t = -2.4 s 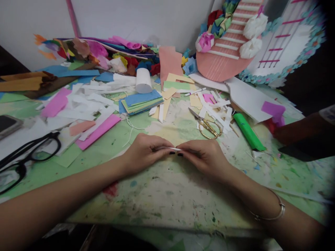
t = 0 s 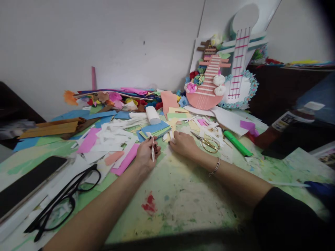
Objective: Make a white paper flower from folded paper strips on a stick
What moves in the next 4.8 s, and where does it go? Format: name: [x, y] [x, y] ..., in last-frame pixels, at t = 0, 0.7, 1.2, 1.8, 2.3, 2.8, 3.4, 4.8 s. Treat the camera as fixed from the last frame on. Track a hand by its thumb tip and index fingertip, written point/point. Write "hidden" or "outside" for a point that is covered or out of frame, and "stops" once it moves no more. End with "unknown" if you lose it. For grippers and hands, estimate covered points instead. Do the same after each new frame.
folded white paper strip: [153, 149] [160, 155] [176, 154] [176, 151] [183, 152] [185, 153] [185, 153] [186, 144]
folded white paper strip: [172, 135] [186, 146] [193, 141] [192, 142] [186, 147] [185, 149] [184, 149] [186, 144]
left hand: [154, 138]/[155, 138] [170, 142]/[167, 146] [185, 141]/[181, 139] [175, 140]/[181, 138] [182, 140]/[185, 137] [188, 144]/[187, 139] [187, 142]/[183, 138] [186, 139]/[182, 134]
right hand: [172, 141]/[175, 138] [194, 148]/[193, 152] [201, 146]/[202, 149] [202, 147]/[202, 150] [194, 155]/[193, 157] [192, 157]/[190, 159] [189, 162]/[189, 160] [195, 150]/[194, 150]

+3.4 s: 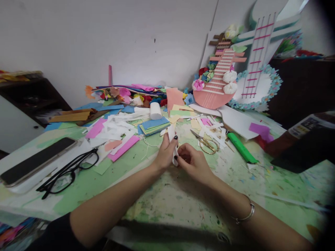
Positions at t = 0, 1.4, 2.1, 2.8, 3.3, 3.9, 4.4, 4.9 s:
folded white paper strip: [174, 149] [176, 140] [176, 139] [177, 143] [180, 148] stops
folded white paper strip: [174, 144] [176, 140] [176, 139] [177, 143] [180, 148] stops
left hand: [178, 138]/[176, 134] [175, 134]/[175, 130] [172, 132]/[167, 133] [175, 134]/[165, 133] [179, 140]/[170, 140] [179, 137]/[175, 132] [180, 138]/[180, 142] [179, 137]/[179, 145]
right hand: [177, 158]/[178, 156] [185, 146]/[186, 147] [186, 147]/[185, 145] [184, 147]/[184, 149] [182, 149]/[184, 145] [183, 148]/[185, 149] stops

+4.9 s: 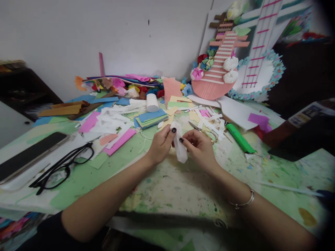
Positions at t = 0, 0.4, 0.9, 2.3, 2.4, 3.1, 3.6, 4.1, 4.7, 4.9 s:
folded white paper strip: [179, 142] [177, 145] [177, 146] [170, 138] [172, 137] [173, 137] [177, 131] [181, 130] stops
folded white paper strip: [179, 142] [177, 145] [177, 146] [170, 138] [172, 137] [173, 137] [177, 131] [181, 130] stops
left hand: [176, 129]/[177, 136] [170, 123]/[181, 126] [178, 128]/[182, 131] [170, 124]/[173, 128] [176, 133]/[179, 129] [176, 140]/[172, 136] [175, 135]/[169, 131] [172, 132]/[171, 129] [170, 131]/[168, 128] [170, 131]/[168, 127]
right hand: [181, 139]/[183, 141] [179, 141]/[182, 143] [178, 142]/[180, 143] [173, 147]/[176, 152] [176, 147]/[178, 150] [183, 144]/[181, 139] [188, 135]/[187, 132] [195, 130]/[191, 126] [194, 132]/[193, 129] [194, 133]/[193, 130]

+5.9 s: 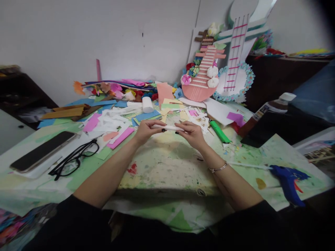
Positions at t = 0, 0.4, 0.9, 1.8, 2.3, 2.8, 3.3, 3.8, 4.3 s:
right hand: [177, 130]/[173, 124] [181, 127]/[178, 121] [180, 127]/[183, 126] [181, 126]/[183, 126] [179, 129]/[179, 127] [180, 128]/[182, 128] [182, 127]/[186, 127] [180, 128]/[178, 127] [174, 132]/[173, 131]

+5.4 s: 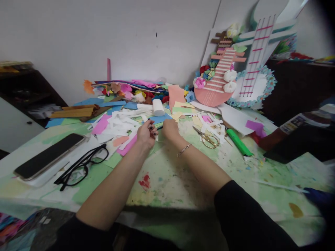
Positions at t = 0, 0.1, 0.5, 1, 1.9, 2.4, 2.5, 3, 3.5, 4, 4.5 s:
folded white paper strip: [150, 128] [150, 129] [150, 134] [151, 127] [150, 130] [165, 138] [166, 138] [170, 144] [177, 136] stops
folded white paper strip: [150, 128] [150, 129] [150, 134] [151, 127] [150, 130] [165, 138] [166, 138] [170, 144] [177, 136] stops
folded white paper strip: hidden hidden hidden hidden hidden [185, 151] [186, 151] [187, 152] [193, 141] [189, 143] [188, 144]
left hand: [153, 120]/[152, 122] [153, 120]/[153, 123] [154, 125]/[154, 124] [152, 123]/[153, 122] [153, 125]/[152, 124] [170, 132]/[169, 134] [173, 134]/[171, 136] [179, 138]/[176, 140] [190, 138]/[182, 140] [193, 141]/[186, 142] [189, 140]/[184, 143]

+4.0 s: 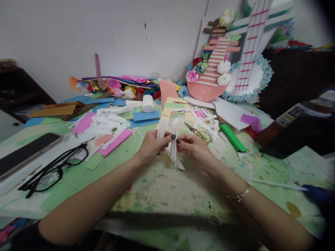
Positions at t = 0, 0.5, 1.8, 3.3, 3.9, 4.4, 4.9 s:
folded white paper strip: [162, 130] [161, 131] [163, 133] [167, 136] [165, 135] [167, 136] [173, 141]
folded white paper strip: [162, 130] [161, 131] [163, 133] [167, 136] [165, 135] [167, 136] [173, 141]
folded white paper strip: [174, 139] [174, 140] [177, 141] [179, 144] [178, 143] [181, 147] [183, 143]
left hand: [178, 136]/[172, 138] [176, 136]/[170, 139] [177, 137]/[172, 139] [180, 143]/[174, 146] [181, 141]/[174, 144] [184, 144]/[175, 146] [180, 151]/[179, 143]
right hand: [177, 142]/[176, 141] [174, 142]/[175, 139] [179, 134]/[174, 138] [183, 137]/[187, 143] [184, 133]/[185, 139] [183, 135]/[180, 136] [188, 133]/[184, 133]

